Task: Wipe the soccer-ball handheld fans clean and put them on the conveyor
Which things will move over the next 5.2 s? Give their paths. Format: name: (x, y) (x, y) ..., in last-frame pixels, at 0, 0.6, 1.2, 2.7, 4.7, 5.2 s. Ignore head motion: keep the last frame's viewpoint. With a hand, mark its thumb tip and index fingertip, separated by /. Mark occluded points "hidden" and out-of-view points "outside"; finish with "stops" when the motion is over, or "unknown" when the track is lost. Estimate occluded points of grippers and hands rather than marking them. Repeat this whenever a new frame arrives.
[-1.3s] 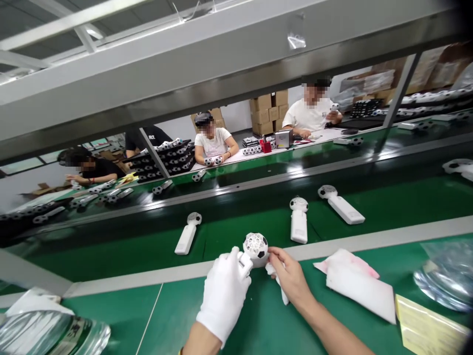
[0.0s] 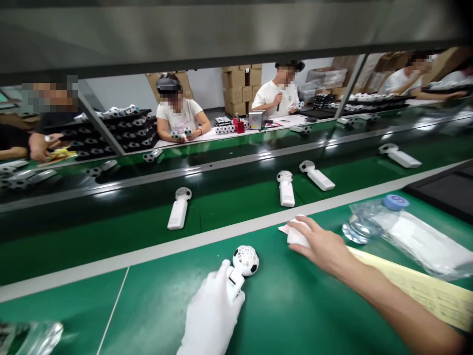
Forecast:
folded white cleaning cloth: (299, 234) (250, 288) (246, 280) (249, 281) (319, 235) (319, 235)
right hand: (294, 244)/(287, 226) (274, 292)/(243, 284) (258, 277)/(246, 280) (260, 276)/(242, 277) (223, 248)/(213, 252) (226, 251)/(219, 256)

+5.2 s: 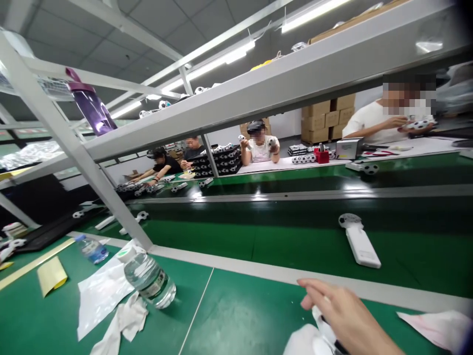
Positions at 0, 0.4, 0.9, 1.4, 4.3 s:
right hand: (311, 293)/(299, 294) (338, 275)/(323, 263) (315, 252)/(304, 254) (310, 255)/(301, 254) outside/(381, 353)

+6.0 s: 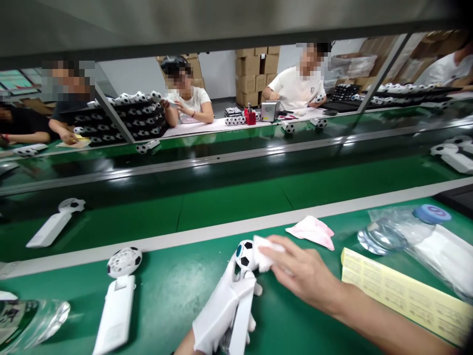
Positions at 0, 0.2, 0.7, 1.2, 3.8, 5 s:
soccer-ball handheld fan: (245, 291) (247, 290) (249, 296) (228, 276) (274, 197) (274, 197)
soccer-ball handheld fan: (118, 299) (118, 299) (118, 299) (118, 299) (144, 293) (236, 303)
folded white cleaning cloth: (266, 253) (268, 255) (277, 247) (286, 257) hidden (279, 300)
left hand: (241, 286)/(248, 270) (234, 295)/(242, 268) (245, 286)/(254, 289) (236, 259)/(241, 256) (157, 310)/(167, 281) (234, 319)/(230, 284)
right hand: (279, 262)/(261, 249) (274, 263)/(254, 250) (277, 252)/(265, 236) (283, 239)/(276, 227) unknown

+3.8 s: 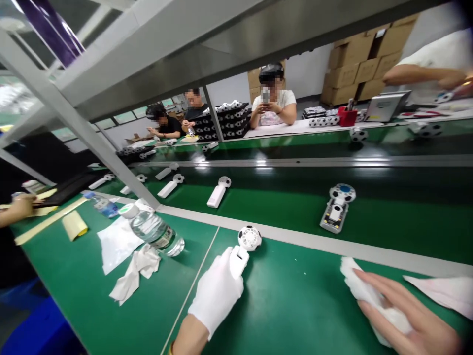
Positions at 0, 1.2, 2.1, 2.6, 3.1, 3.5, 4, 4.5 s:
soccer-ball handheld fan: (241, 255) (326, 318) (349, 320) (350, 323) (352, 325) (352, 323) (355, 323) (356, 320)
folded white cleaning cloth: hidden outside (363, 348) outside outside outside outside (391, 354)
left hand: (234, 274)/(241, 256) (308, 331)/(305, 293) (309, 323)/(320, 294) (309, 327)/(320, 297) (310, 324)/(320, 298) (310, 324)/(320, 295) (319, 321)/(327, 307) (320, 318)/(328, 305)

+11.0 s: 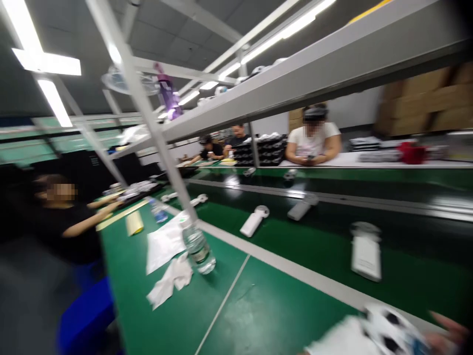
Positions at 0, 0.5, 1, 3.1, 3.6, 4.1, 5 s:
soccer-ball handheld fan: hidden (419, 225) outside stops
soccer-ball handheld fan: (366, 250) (366, 250) hidden (351, 310) outside outside outside
small white wipe: hidden outside outside outside (421, 294) hidden hidden

